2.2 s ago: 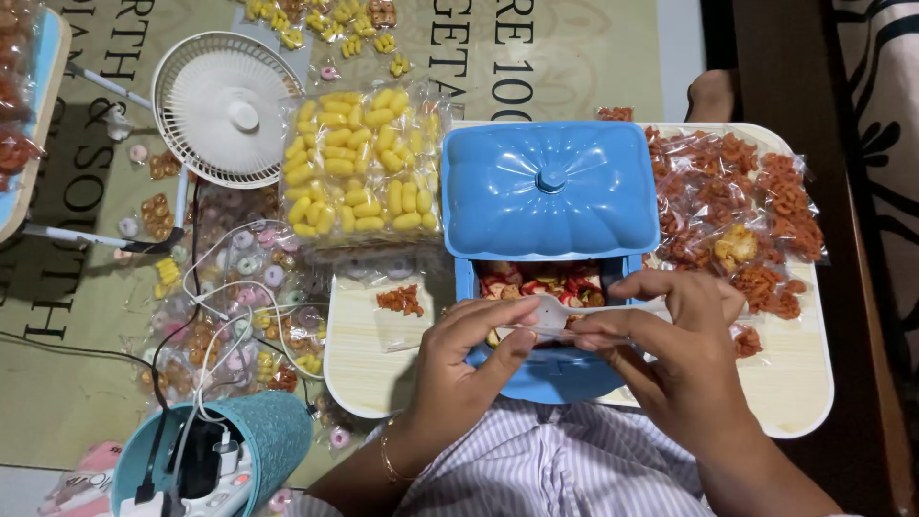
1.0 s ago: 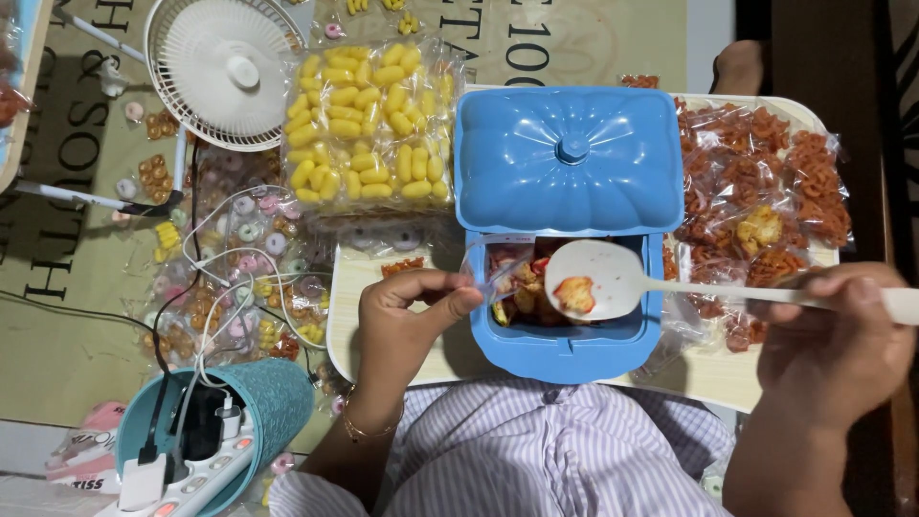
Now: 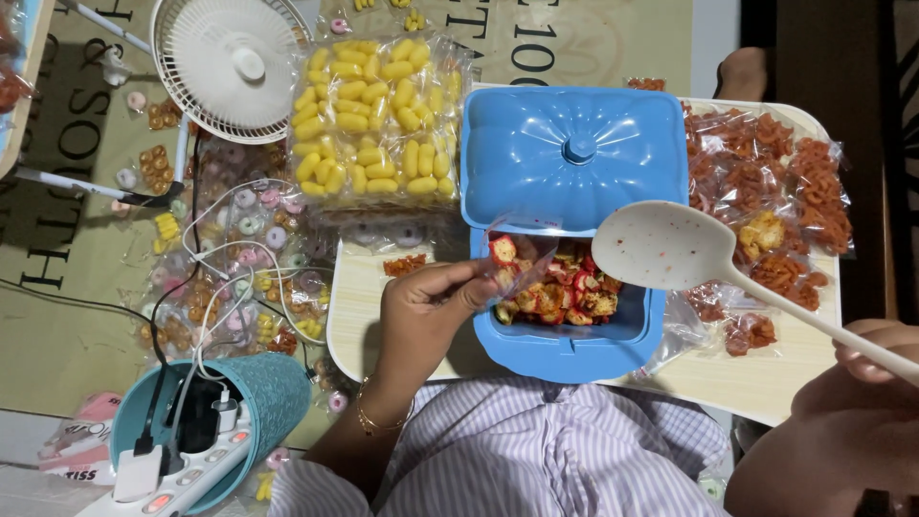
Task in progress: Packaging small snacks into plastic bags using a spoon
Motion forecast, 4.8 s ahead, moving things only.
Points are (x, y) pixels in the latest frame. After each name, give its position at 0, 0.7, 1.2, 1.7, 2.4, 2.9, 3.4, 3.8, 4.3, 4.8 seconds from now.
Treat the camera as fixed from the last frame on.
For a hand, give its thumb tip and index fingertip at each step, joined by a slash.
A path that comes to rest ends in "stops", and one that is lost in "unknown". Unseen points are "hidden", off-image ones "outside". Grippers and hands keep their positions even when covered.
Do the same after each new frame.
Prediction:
white plastic spoon: (754, 287) (665, 322) (779, 286) (694, 306) (635, 314) (641, 299) (681, 313) (683, 308) (653, 318) (683, 327)
small clear zip bag: (517, 258) (538, 264) (478, 238) (452, 229) (458, 255) (496, 277) (430, 275) (439, 285) stops
red-edged round cracker: (503, 250) (506, 263) (472, 245) (456, 239) (451, 269) (479, 290) (437, 292) (443, 299) stops
left hand: (492, 284)/(491, 261) (498, 293)/(506, 261) (459, 275)/(455, 246) (426, 250)/(444, 223) (494, 281)/(473, 248) (510, 293)/(479, 275) (484, 279)/(473, 272) (490, 291)/(477, 288) stops
right hand: outside/(860, 383) (893, 487)/(819, 441) outside (892, 424)/(853, 380) (720, 336)/(697, 328) (728, 312)/(718, 273) (784, 349)/(754, 322) (795, 363)/(766, 339) (731, 403)/(709, 365) (774, 441)/(748, 388)

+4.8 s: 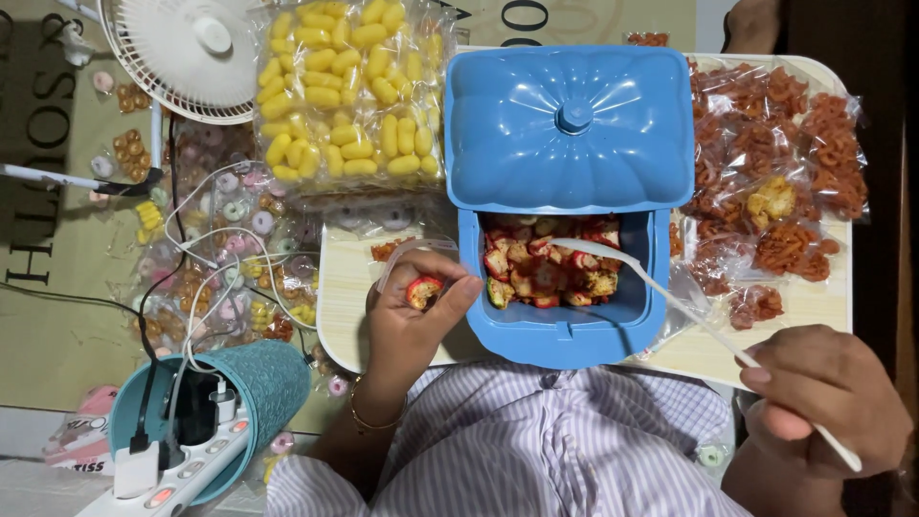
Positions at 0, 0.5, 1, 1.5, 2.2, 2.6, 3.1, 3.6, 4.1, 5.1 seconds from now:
white plastic spoon: (682, 309) (682, 277) (677, 263) (663, 248) (667, 251) (667, 251) (667, 251) (667, 251) (681, 256) (677, 227)
red-edged round cracker: hidden hidden (537, 265) (537, 265) (568, 351) (594, 425) hidden hidden hidden hidden
right hand: (776, 428)/(750, 371) (767, 346)/(745, 320) (789, 286)/(754, 278) (794, 259)/(837, 219) (555, 261)/(547, 262) (604, 378)/(576, 351) (806, 496)/(823, 500) outside (782, 285)/(736, 264) (761, 192)/(717, 204)

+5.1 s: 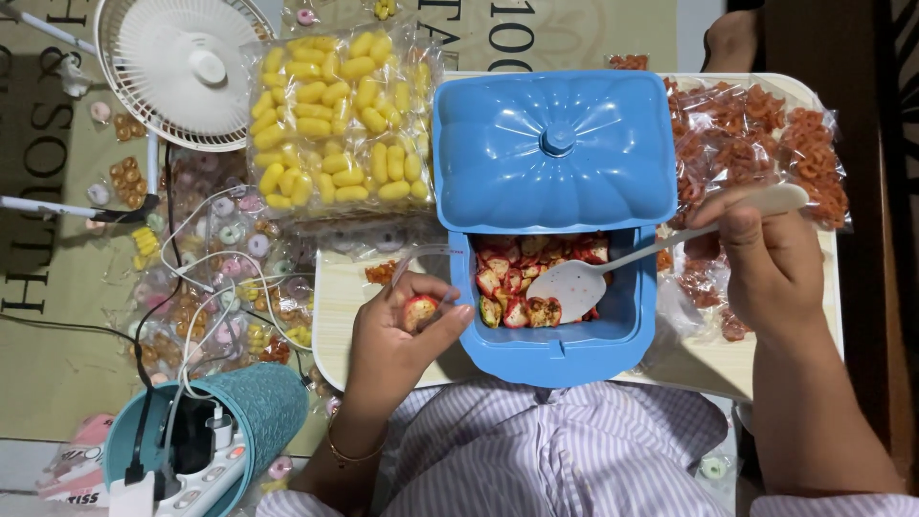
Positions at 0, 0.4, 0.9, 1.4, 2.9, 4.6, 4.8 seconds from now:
white plastic spoon: (661, 246) (692, 253) (693, 239) (680, 293) (708, 293) (624, 300) (781, 313)
small clear zip bag: (427, 292) (433, 288) (487, 297) (478, 288) (483, 283) (546, 276) (563, 283)
red-edged round cracker: (421, 312) (428, 309) (465, 322) (458, 313) hidden hidden hidden
browned round cracker: (543, 312) (544, 305) (501, 281) (485, 273) (478, 291) (541, 287) (556, 291)
left hand: (465, 311)/(455, 301) (473, 314)/(463, 297) (515, 339)/(510, 306) (512, 333)/(502, 297) (506, 323)/(487, 266) (507, 297)/(536, 260) (528, 309)/(551, 258)
right hand: (739, 211)/(698, 221) (804, 202)/(763, 224) outside/(867, 278) (859, 339)/(834, 367) (891, 333)/(885, 340) (650, 328)/(651, 300) (597, 298)/(594, 280)

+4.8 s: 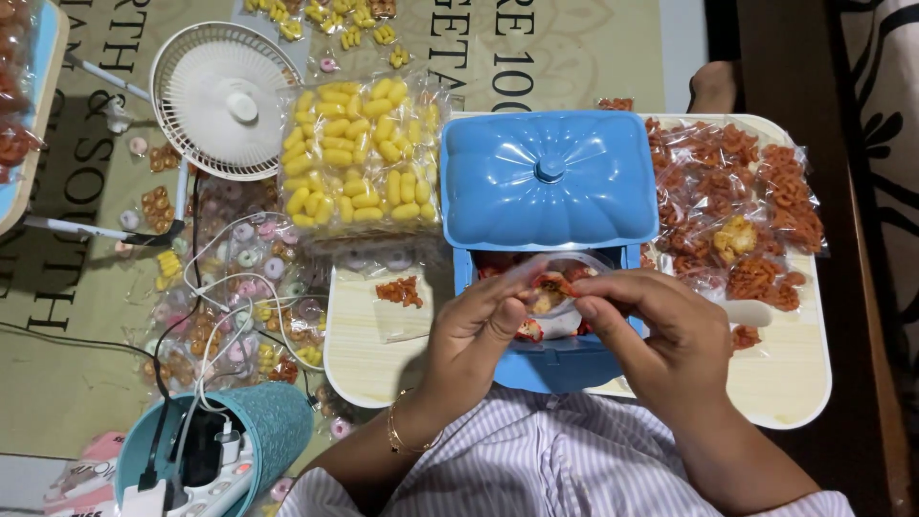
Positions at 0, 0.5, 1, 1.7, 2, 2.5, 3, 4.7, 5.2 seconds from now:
white plastic spoon: (740, 312) (740, 312) (740, 312) (740, 312) (740, 312) (653, 309) (621, 304) (707, 308) (673, 319)
small clear zip bag: (553, 287) (565, 298) (564, 286) (437, 284) (449, 286) (455, 288) (457, 279) (501, 292) (522, 295)
browned round cracker: (547, 294) (558, 305) (557, 299) (447, 302) (456, 302) (459, 302) (459, 293) (503, 305) (510, 322)
red-edged pale cracker: (528, 330) (528, 330) (528, 330) (528, 330) (528, 330) (528, 330) (527, 323) (499, 281) (516, 293)
left hand: (522, 307)/(542, 266) (541, 323)/(560, 268) (544, 325)/(549, 284) (444, 313)/(449, 282) (454, 309)/(457, 280) (459, 314)/(459, 284) (458, 311)/(456, 274) (511, 328)/(506, 271) (529, 344)/(526, 275)
right hand: (583, 301)/(580, 286) (590, 305)/(592, 300) (603, 296)/(599, 291) (885, 357)/(882, 349) (727, 333)/(708, 280) (720, 344)/(707, 332) (683, 315)/(668, 319) (855, 346)/(821, 373) (875, 402)/(814, 411)

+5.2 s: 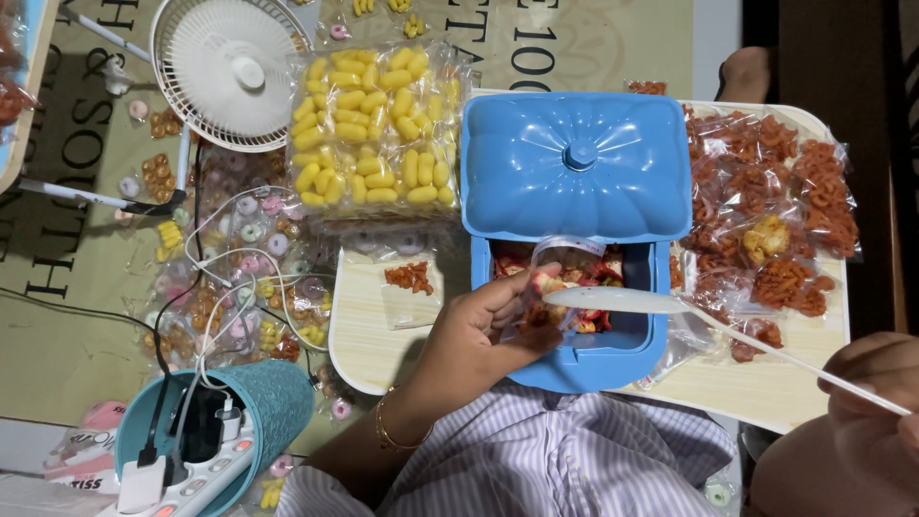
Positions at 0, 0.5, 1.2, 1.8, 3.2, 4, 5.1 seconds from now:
white plastic spoon: (711, 320) (752, 307) (779, 306) stops
small clear zip bag: (553, 287) (488, 253) (539, 264) (561, 285) (578, 272) (576, 306) (568, 287)
browned round cracker: (538, 316) (494, 272) (545, 286) hidden hidden hidden hidden
red-edged pale cracker: (546, 284) (484, 239) (538, 253) (564, 282) (581, 264) (577, 298) (574, 286)
left hand: (559, 341)/(557, 266) (504, 296)/(486, 239) (533, 309)/(546, 272) (565, 320)/(570, 291) (548, 310)/(547, 270) (575, 326)/(546, 309) (563, 324)/(547, 269)
right hand: outside/(845, 420) outside/(850, 368) unknown

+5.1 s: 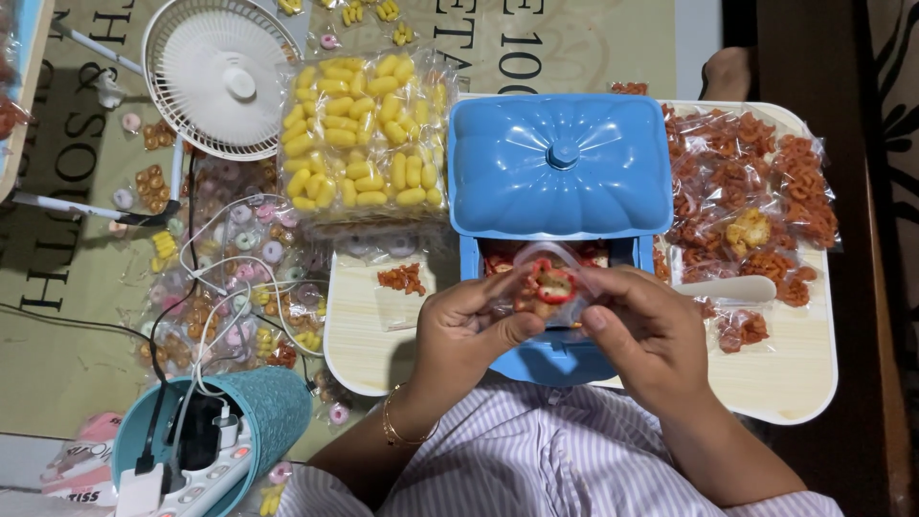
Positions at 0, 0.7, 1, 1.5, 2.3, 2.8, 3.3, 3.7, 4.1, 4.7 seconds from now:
white plastic spoon: (704, 289) (704, 289) (704, 289) (704, 289) (704, 289) (704, 289) (704, 289) (704, 289) (704, 289) (590, 264)
small clear zip bag: (549, 284) (564, 282) (562, 295) (558, 278) (560, 289) (536, 302) (539, 297) (550, 290) (444, 278) (460, 283)
red-edged pale cracker: (553, 283) (572, 281) (569, 292) (564, 272) (560, 289) (529, 308) (535, 301) (541, 290) (445, 283) (460, 289)
left hand: (544, 320)/(529, 267) (539, 318)/(531, 264) (528, 303)/(524, 285) (513, 297)/(515, 287) (523, 301)/(526, 290) (513, 291)/(523, 283) (498, 284)/(510, 275) (539, 340)/(527, 256) (452, 320)/(425, 275) (462, 320)/(440, 279)
right hand: (593, 304)/(577, 280) (606, 291)/(615, 275) (605, 294)/(611, 284) (611, 278)/(627, 254) (590, 299)/(586, 267) (563, 326)/(553, 295) (593, 320)/(598, 277) (592, 299)/(595, 290) (767, 332)/(782, 268) (639, 388)/(636, 360)

